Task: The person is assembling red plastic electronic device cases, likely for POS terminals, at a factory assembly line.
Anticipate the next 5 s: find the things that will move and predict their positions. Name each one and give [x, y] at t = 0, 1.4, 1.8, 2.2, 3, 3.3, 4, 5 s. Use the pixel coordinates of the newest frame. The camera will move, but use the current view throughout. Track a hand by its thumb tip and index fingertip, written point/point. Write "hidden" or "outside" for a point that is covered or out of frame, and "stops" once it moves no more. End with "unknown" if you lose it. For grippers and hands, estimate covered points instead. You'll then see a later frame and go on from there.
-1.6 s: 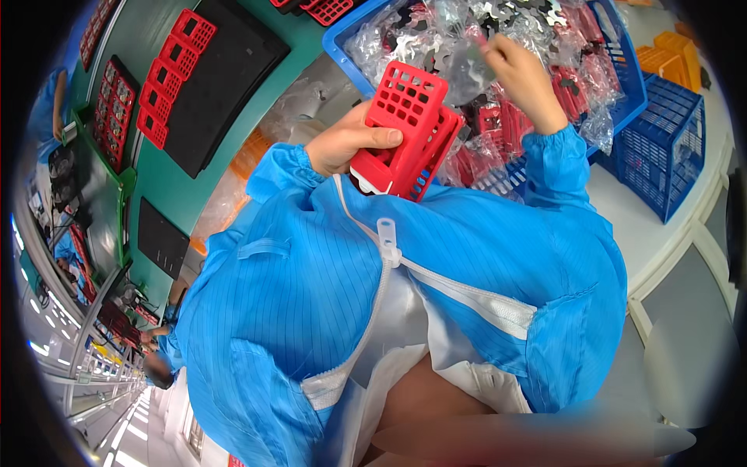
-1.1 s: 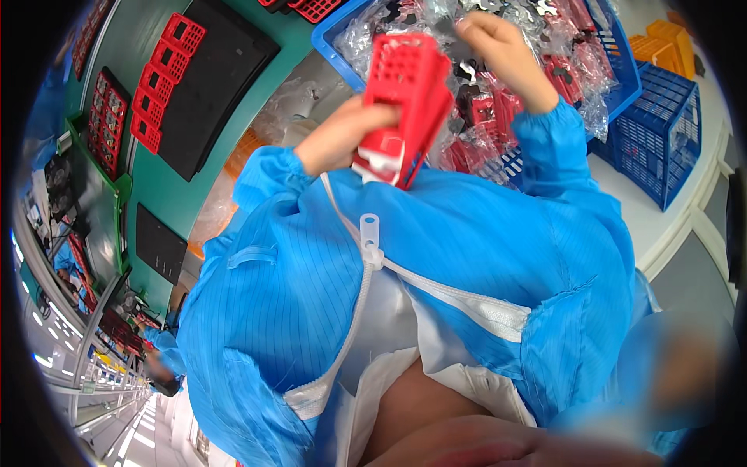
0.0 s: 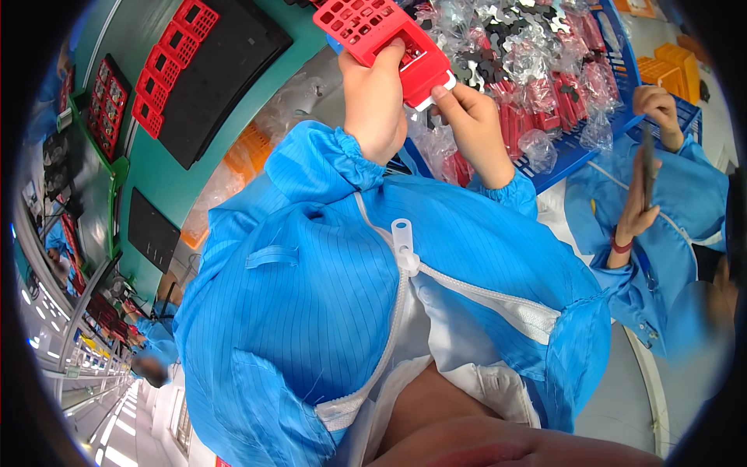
red plastic keypad case: [385, 49] [252, 86] [170, 168] [133, 174] [157, 157] stops
red plastic keypad case: [383, 44] [320, 46] [204, 129] [185, 102] [190, 103] [204, 110] [204, 109] [174, 129]
red plastic keypad case: hidden [245, 83] [197, 146] [182, 176] [212, 178] [215, 177] [212, 174] [168, 177]
red plastic keypad case: hidden [253, 85] [202, 149] [183, 180] [215, 181] [218, 180] [214, 176] [183, 166]
left hand: [396, 43]/[377, 29] [256, 97]/[268, 66] [198, 158]/[202, 139] [181, 185]/[173, 167] [208, 189]/[207, 169] [211, 187]/[209, 166] [205, 181]/[202, 161] [172, 183]/[166, 160]
right hand: [429, 92]/[432, 107] [377, 50]/[316, 56] [191, 115]/[218, 115] [186, 106]/[194, 93] [229, 134]/[206, 121] [238, 128]/[223, 123] [229, 121]/[213, 126] [194, 151]/[181, 132]

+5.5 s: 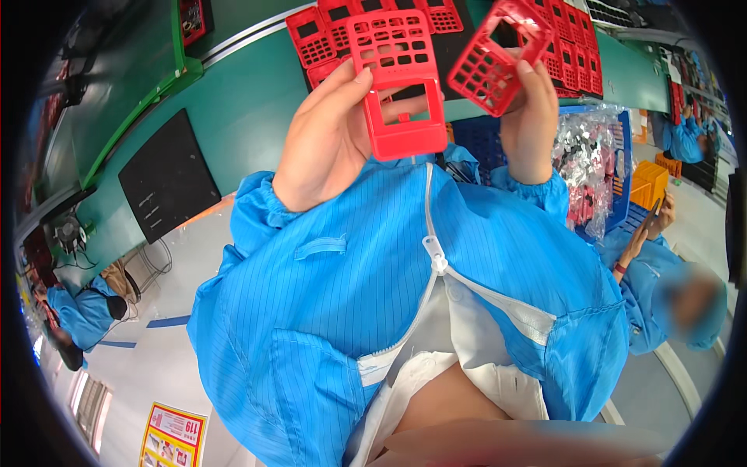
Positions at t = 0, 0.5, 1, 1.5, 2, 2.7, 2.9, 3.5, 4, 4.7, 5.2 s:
red plastic keypad case: [397, 84] [480, 74] [490, 78] [488, 68] [487, 48] [427, 69] [413, 76] [420, 77] stops
red plastic keypad case: [500, 55] [507, 53] [506, 59] [556, 92] [603, 137] [514, 69] [482, 58] [450, 77] [461, 72] stops
left hand: [360, 64]/[396, 48] [438, 21]/[470, 17] [456, 31]/[471, 14] [454, 24]/[469, 2] [413, 19]/outside [405, 94]/[412, 84] [395, 95]/[401, 88] unknown
right hand: [519, 60]/[507, 48] [511, 62]/[498, 51] [515, 65]/[502, 56] [552, 78]/[560, 62] [602, 107]/[605, 104] [524, 54]/[506, 45] [489, 58]/[484, 55] [460, 53]/[462, 37] [495, 74]/[490, 66] [607, 53]/[582, 15] [657, 171]/[605, 45]

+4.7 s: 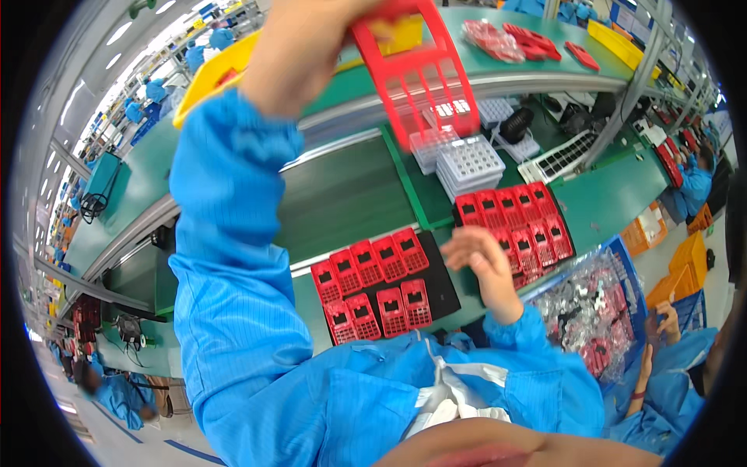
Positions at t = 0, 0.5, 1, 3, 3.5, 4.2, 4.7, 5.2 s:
red case with dark top: [414, 70] [385, 300] [380, 331] [477, 259] [501, 231] [491, 259] [463, 298] [449, 312]
red case with dark top: hidden hidden hidden hidden hidden [417, 253] [386, 307] [370, 326]
left hand: outside [310, 209]/[380, 206] [305, 236]/[378, 231] unknown
right hand: [472, 260]/[458, 234] [415, 356]/[404, 288] [398, 393]/[397, 318] [477, 306]/[467, 260] [503, 273]/[489, 241] [495, 303]/[476, 271] [468, 339]/[449, 300] [454, 355]/[437, 315]

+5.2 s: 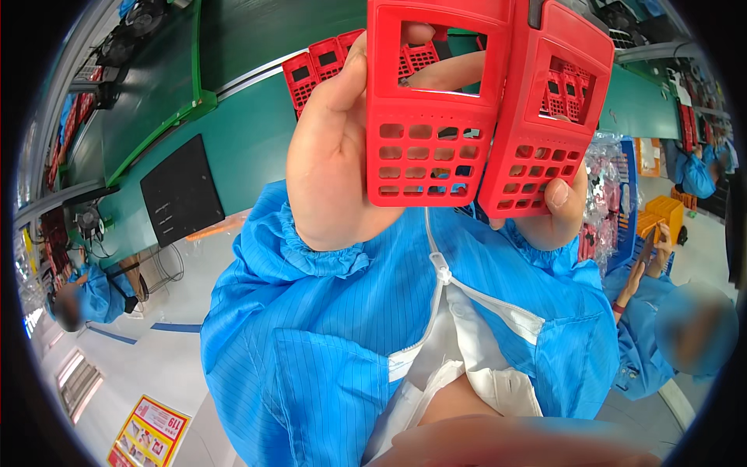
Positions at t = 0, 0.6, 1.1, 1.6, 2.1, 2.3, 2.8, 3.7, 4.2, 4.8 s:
red case with dark top: [546, 114] [530, 156] [553, 187] [562, 190] [580, 199] [580, 203] [582, 216] [596, 228] [640, 258] [640, 258]
red case with dark top: [434, 93] [447, 115] [539, 168] [567, 186] [563, 184] [562, 189] [564, 200] [574, 215] [639, 261] [639, 261]
left hand: [332, 61]/[420, 6] [402, 59]/[487, 68] [535, 139]/[561, 149] [562, 163]/[572, 167] [560, 163]/[567, 165] [559, 168]/[567, 169] [559, 178]/[578, 185] [576, 192]/[599, 202] [499, 204]/[497, 177] [359, 159]/[357, 134]
right hand: [557, 186]/[511, 118] [529, 194]/[518, 144] [562, 215]/[553, 196] [575, 214]/[563, 200] [530, 283]/[532, 283] [547, 268]/[549, 262] [569, 239]/[582, 220] [568, 274]/[578, 266] [606, 292]/[629, 265] [399, 145]/[387, 119]

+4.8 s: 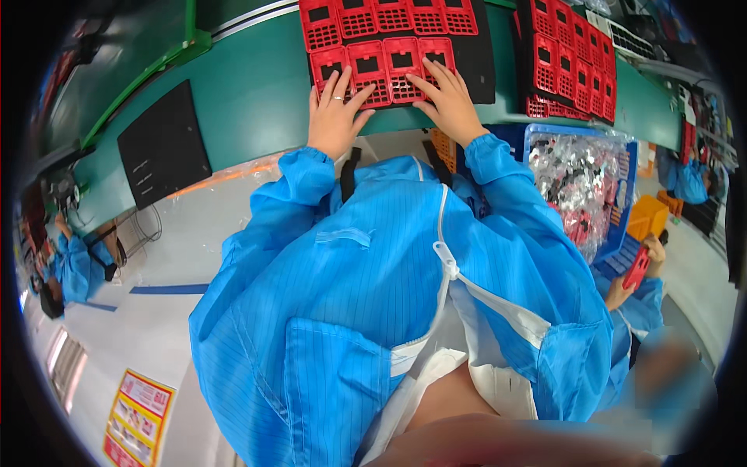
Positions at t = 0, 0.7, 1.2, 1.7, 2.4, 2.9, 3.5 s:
red plastic keypad case: hidden hidden hidden [549, 229] [559, 211] [547, 202] [549, 151]
clear plastic bag: hidden hidden hidden [551, 229] [564, 209] [564, 213] hidden
left hand: [373, 116]/[374, 89] [352, 69]/[346, 41] [346, 56]/[347, 41] [439, 81]/[446, 60] [562, 212]/[556, 200] [548, 207]/[544, 196] [552, 156]/[544, 144]
right hand: [418, 106]/[410, 77] [384, 58]/[384, 31] [370, 52]/[370, 35] [535, 225]/[551, 228] [573, 208]/[571, 203] [575, 208]/[576, 211] [551, 190]/[541, 194]

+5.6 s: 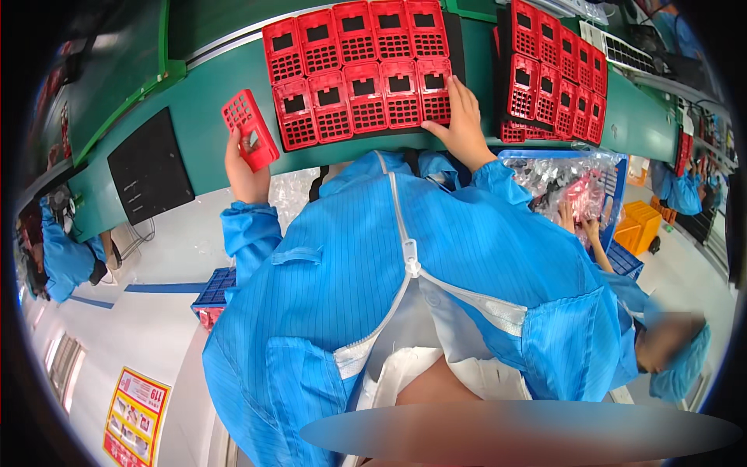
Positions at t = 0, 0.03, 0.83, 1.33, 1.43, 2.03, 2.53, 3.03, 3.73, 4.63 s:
red plastic keypad case: [295, 114] [295, 114] [303, 113] [504, 78] [487, 80] [504, 79] [524, 80] stops
red plastic keypad case: [331, 106] [331, 106] [352, 103] [534, 89] [520, 89] [534, 90] [550, 91] stops
red plastic keypad case: [366, 97] [366, 97] [400, 95] [557, 95] [544, 95] [556, 96] [570, 99] stops
red plastic keypad case: [402, 93] [402, 93] [448, 95] [585, 106] [571, 104] [588, 108] [612, 114] hidden hidden hidden
black tray of red cases: [364, 72] [363, 72] [393, 64] [556, 72] [540, 69] [572, 82] stops
red plastic keypad case: [250, 130] [247, 127] [255, 94] [483, 54] [457, 53] [292, 53] [286, 47] [279, 50] stops
bundle of red keypad cases: hidden hidden hidden hidden hidden hidden hidden [598, 58] [541, 188] [497, 201]
clear plastic bag: hidden hidden hidden hidden hidden hidden hidden [600, 65] [543, 203] hidden
left hand: [237, 131]/[243, 120] [234, 128]/[240, 118] [245, 86]/[260, 74] [486, 39]/[491, 38] [457, 37]/[461, 33] [287, 76]/[289, 65] [291, 61]/[289, 49] [590, 31]/outside [543, 156]/[538, 148] [526, 190]/[523, 187]
right hand: [428, 120]/[452, 79] [432, 114]/[458, 77] [524, 75]/[519, 70] [608, 103]/[607, 100] [602, 101]/[605, 98] [574, 49]/[580, 34] unknown

